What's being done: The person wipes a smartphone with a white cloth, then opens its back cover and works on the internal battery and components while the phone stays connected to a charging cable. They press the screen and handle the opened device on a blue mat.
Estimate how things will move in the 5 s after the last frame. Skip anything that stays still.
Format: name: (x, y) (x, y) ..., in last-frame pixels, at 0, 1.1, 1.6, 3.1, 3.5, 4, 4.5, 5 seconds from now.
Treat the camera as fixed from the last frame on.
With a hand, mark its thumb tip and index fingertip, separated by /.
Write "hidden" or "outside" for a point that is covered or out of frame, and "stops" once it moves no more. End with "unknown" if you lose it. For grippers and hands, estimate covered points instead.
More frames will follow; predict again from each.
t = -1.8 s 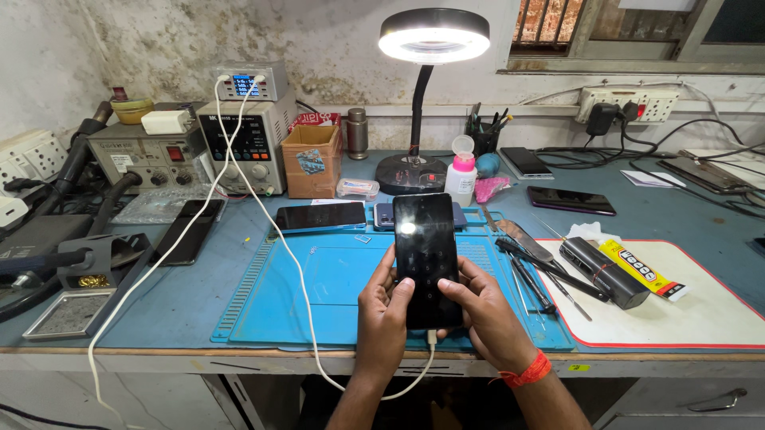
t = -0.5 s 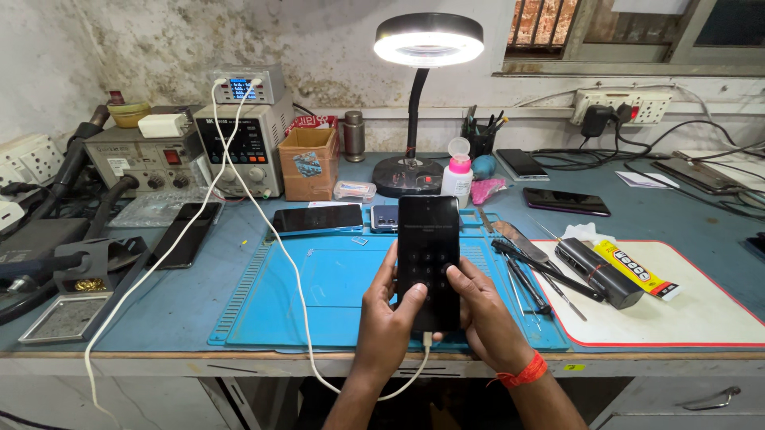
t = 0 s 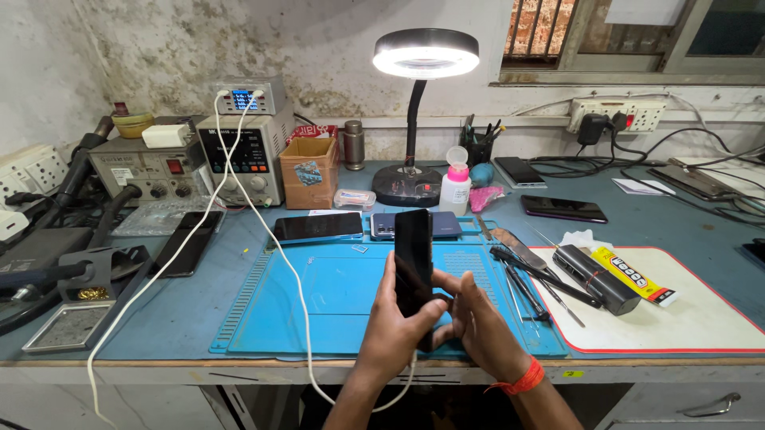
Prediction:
black smartphone with exposed battery: (414, 275) (405, 290) (405, 290) (416, 292) stops
left hand: (444, 302)/(402, 246) (375, 277)/(434, 285) (380, 278)/(437, 290) (397, 286)/(440, 303) (405, 291)/(444, 308) (411, 291)/(445, 307) (398, 286)/(440, 304) (404, 288)/(441, 310)
right hand: (472, 271)/(429, 271) (436, 263)/(427, 252) (433, 257)/(423, 252) (435, 255)/(426, 250) (436, 257)/(428, 256) stops

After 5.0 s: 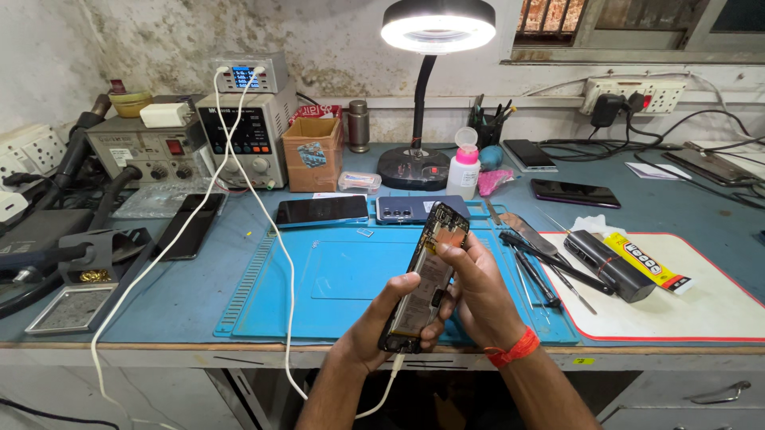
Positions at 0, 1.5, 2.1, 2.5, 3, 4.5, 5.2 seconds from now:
black smartphone with exposed battery: (424, 277) (388, 262) (389, 263) (389, 264) (386, 264) (389, 265) (397, 267)
left hand: (410, 273)/(448, 296) (362, 251)/(411, 244) (363, 251)/(412, 242) (362, 253)/(414, 242) (358, 252)/(413, 241) (367, 254)/(414, 242) (383, 260)/(420, 244)
right hand: (447, 245)/(435, 239) (407, 320)/(408, 248) (403, 317)/(407, 248) (416, 311)/(411, 250) (421, 309)/(410, 253) (416, 305)/(410, 258) (408, 291)/(405, 263)

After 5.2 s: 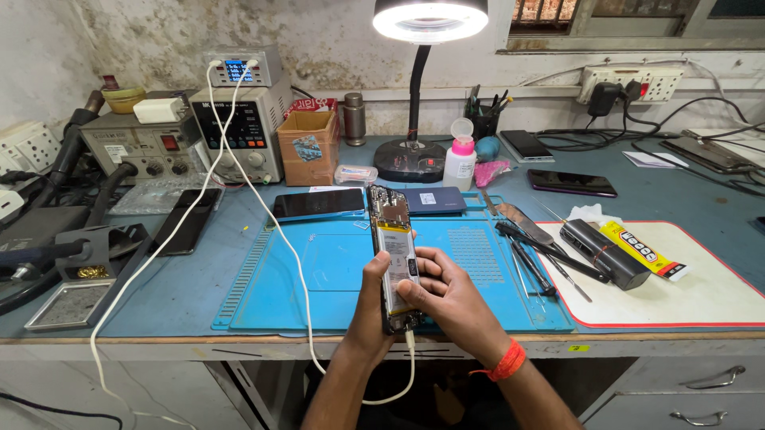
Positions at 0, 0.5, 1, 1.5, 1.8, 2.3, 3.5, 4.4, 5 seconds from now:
black smartphone with exposed battery: (394, 259) (398, 261) (410, 263) (418, 269) (420, 271) (423, 275) (424, 275) (398, 265) (398, 264)
left hand: (380, 252)/(416, 236) (387, 259)/(418, 239) (404, 262)/(436, 276) (416, 270)/(445, 263) (419, 273)/(448, 266) (422, 276)/(451, 265) (425, 278)/(451, 266) (382, 255)/(430, 251) (380, 255)/(423, 244)
right hand: (405, 283)/(403, 255) (407, 274)/(402, 256) (418, 262)/(418, 239) (430, 254)/(427, 233) (432, 254)/(428, 231) (439, 251)/(430, 232) (444, 247)/(431, 234) (414, 270)/(426, 232) (419, 270)/(429, 233)

